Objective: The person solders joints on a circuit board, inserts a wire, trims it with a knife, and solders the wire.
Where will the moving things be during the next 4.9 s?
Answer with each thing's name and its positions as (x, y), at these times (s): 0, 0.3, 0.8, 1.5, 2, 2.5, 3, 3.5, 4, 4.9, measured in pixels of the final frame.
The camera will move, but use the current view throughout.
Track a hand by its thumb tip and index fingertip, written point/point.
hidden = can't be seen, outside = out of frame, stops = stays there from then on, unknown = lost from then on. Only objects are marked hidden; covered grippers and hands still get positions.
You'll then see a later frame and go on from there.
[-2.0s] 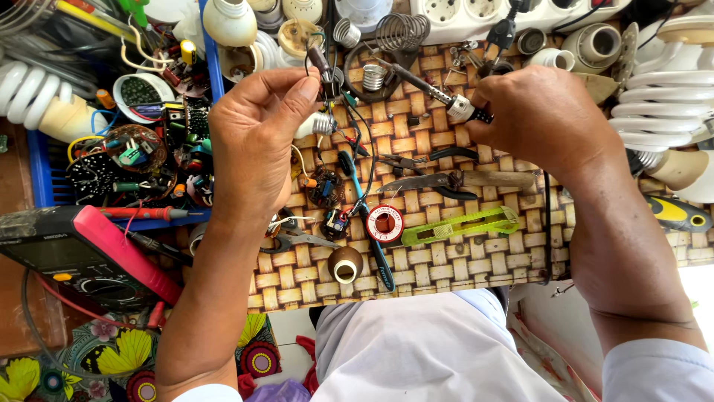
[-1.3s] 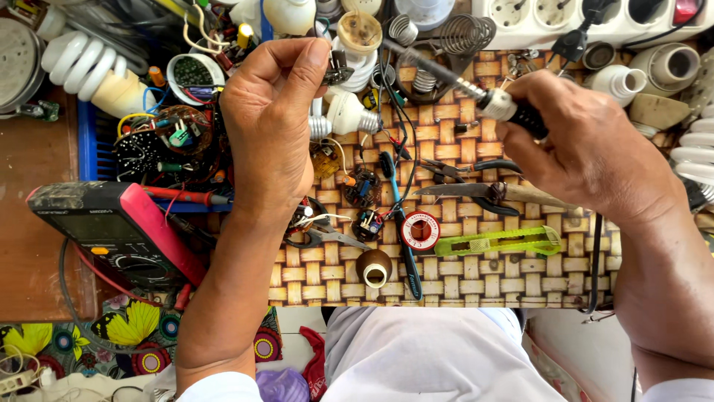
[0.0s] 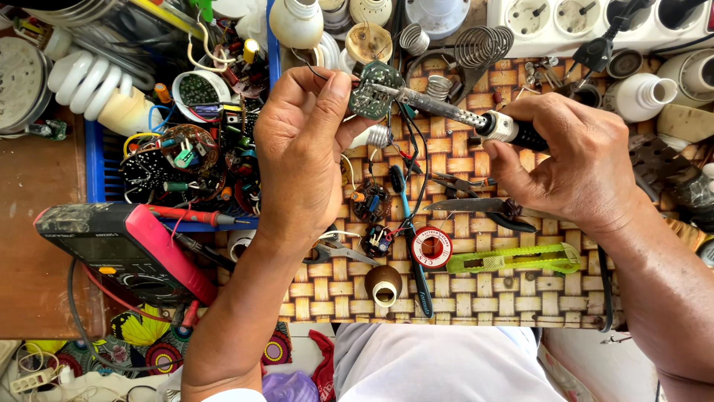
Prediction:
short thin brown wire: (314, 70) (318, 70) (320, 70) (314, 68) (313, 71) (312, 78) (310, 81) (311, 81) (307, 83) (303, 83)

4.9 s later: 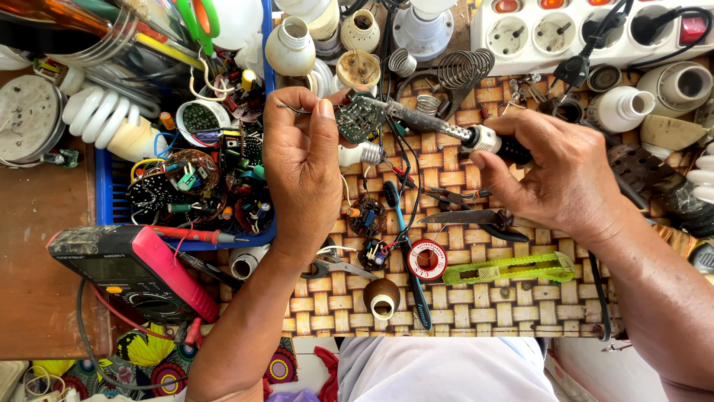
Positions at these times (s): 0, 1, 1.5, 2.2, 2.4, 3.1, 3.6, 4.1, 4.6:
soldering iron: (483, 140) (526, 144) (515, 148) (525, 142) stops
small round green circuit board: (359, 117) (366, 124) (375, 139) (433, 166) (436, 166) (437, 172) (440, 165) (430, 180) (448, 201)
short thin brown wire: (295, 109) (306, 108) (318, 108) (395, 142) (391, 140) (384, 142) (398, 159) (397, 156) (444, 171)
left hand: (323, 109)/(322, 111) (333, 107)/(333, 110) (346, 115)/(348, 119) (418, 159)/(419, 164) (414, 157)/(416, 160) (410, 156)/(410, 154) (425, 163)/(424, 164) (423, 156)/(418, 155) (452, 184)/(446, 181)
right hand: (480, 153)/(492, 134) (534, 160)/(534, 143) (524, 162)/(556, 158) (444, 181)/(457, 160) (446, 182)/(460, 168) (464, 184)/(467, 178) (451, 182)/(463, 170) (452, 176)/(443, 191) (452, 183)/(446, 164)

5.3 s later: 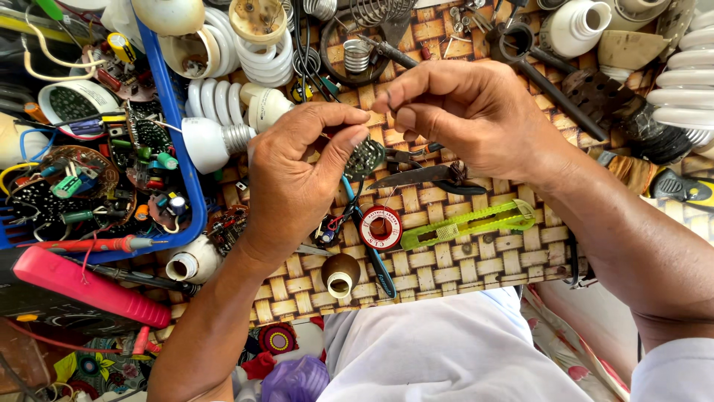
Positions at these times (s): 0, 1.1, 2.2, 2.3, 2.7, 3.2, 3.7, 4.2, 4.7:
soldering iron: (430, 76) (430, 76) (460, 93) (458, 88) (445, 76) (416, 84) (413, 78) stops
small round green circuit board: (364, 155) (348, 118) (316, 91) (302, 82) (265, 67) (248, 62) (253, 62) (257, 65) (260, 62)
short thin brown wire: (377, 112) (420, 83) hidden hidden hidden hidden hidden hidden hidden
left hand: (361, 124)/(365, 120) (375, 123)/(337, 89) (336, 106)/(299, 57) (322, 98)/(280, 51) (282, 83)/(242, 37) (274, 75)/(219, 29) (279, 81)/(226, 32) (281, 83)/(231, 32) (282, 77)/(233, 29)
right hand: (396, 117)/(384, 109) (403, 105)/(395, 90) (469, 110)/(500, 97) (467, 104)/(500, 93) (464, 104)/(477, 65) (423, 105)/(452, 71) (419, 95)/(452, 67) stops

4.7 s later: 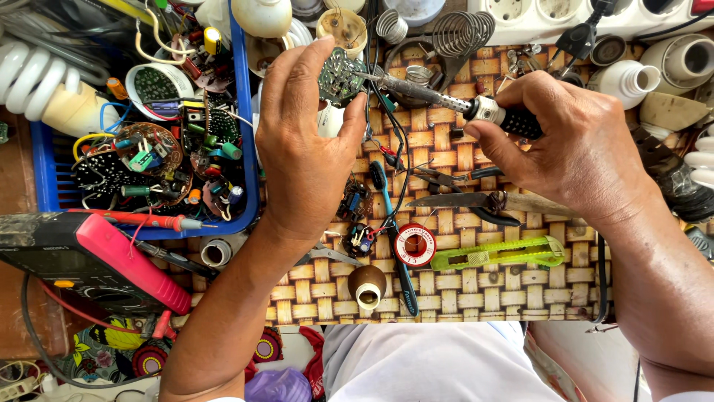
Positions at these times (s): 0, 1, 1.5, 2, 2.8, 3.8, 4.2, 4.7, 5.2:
soldering iron: (485, 111) (484, 111) (486, 112) (486, 112) (492, 112) (496, 110) (522, 99) (520, 106) (528, 107)
small round green circuit board: (341, 76) (342, 75) (341, 76) (341, 77) (364, 76) (351, 72) (342, 72) (356, 85) (398, 109)
left hand: (354, 92)/(329, 44) (353, 91)/(329, 46) (351, 93)/(329, 47) (350, 92)/(328, 47) (351, 81)/(344, 49) (347, 81)/(338, 46) (357, 79)/(319, 44) (371, 103)/(344, 47) (405, 132)/(398, 90)
right hand: (474, 125)/(509, 107) (475, 125)/(508, 108) (474, 126)/(508, 109) (476, 128)/(508, 109) (474, 123)/(518, 110) (477, 118)/(523, 102) (509, 113)/(542, 88) (520, 116)/(561, 116) (428, 169)/(425, 157)

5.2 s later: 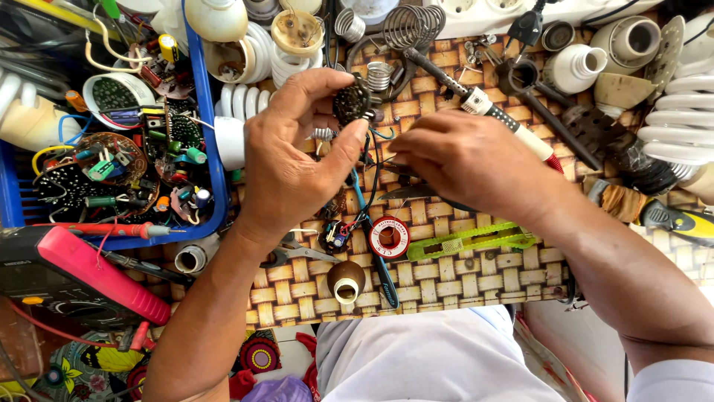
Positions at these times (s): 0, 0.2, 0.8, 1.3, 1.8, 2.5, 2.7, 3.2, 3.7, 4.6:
small round green circuit board: (353, 102) (350, 98) (383, 128) (399, 156) (391, 138) (388, 131) (386, 135) (390, 137) stops
short thin brown wire: hidden hidden (441, 97) (447, 107) (428, 126) (417, 126) (412, 132) (410, 132) (400, 126) (410, 132)
left hand: (362, 124)/(351, 84) (349, 116)/(341, 79) (363, 130)/(381, 97) (384, 151)/(404, 136) (374, 133)/(393, 126) (370, 130)/(380, 126) (367, 126)/(379, 127) (371, 134)/(376, 130) (376, 143)/(380, 121) (380, 139)/(382, 128)
right hand: (393, 161)/(390, 149) (389, 164)/(391, 159) (442, 122)/(440, 115) (437, 127)/(437, 119) (411, 146)/(408, 132) (406, 129)/(412, 124) (406, 131)/(413, 129) (407, 134)/(416, 134) (409, 130)/(417, 130) (415, 149)/(418, 138)

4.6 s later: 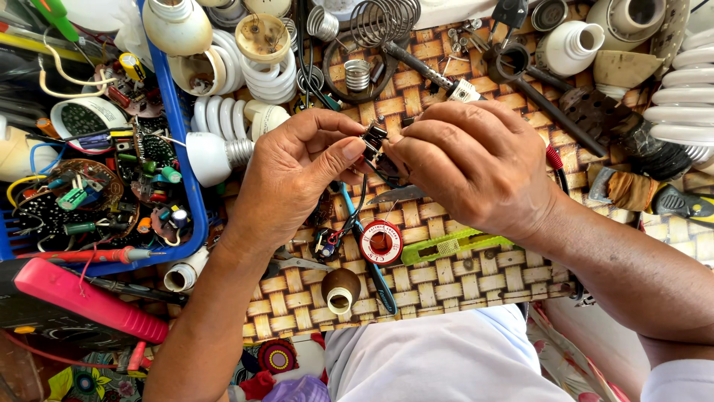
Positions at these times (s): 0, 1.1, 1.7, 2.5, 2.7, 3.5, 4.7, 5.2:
small round green circuit board: (375, 143) (351, 144) (372, 164) (349, 134) (350, 128) (359, 149) hidden hidden
short thin brown wire: (388, 138) (379, 135) (378, 144) hidden hidden (359, 128) (349, 132) (356, 113)
knife with wooden handle: (404, 194) (404, 194) (404, 194) (455, 181) (497, 152) (392, 151) (373, 155) (381, 142)
left hand: (361, 146)/(362, 133) (363, 155)/(358, 136) (367, 154)/(366, 135) (345, 131)/(341, 99) (345, 128)/(334, 114) (358, 137)/(360, 123) (360, 136)/(362, 117) (366, 138)/(368, 119)
right hand: (394, 156)/(398, 143) (393, 128)/(407, 130) (380, 158)/(394, 149) (458, 190)/(468, 193) (449, 169)/(425, 150) (397, 150)/(368, 120) (387, 153)/(369, 129) (412, 136)/(382, 114)

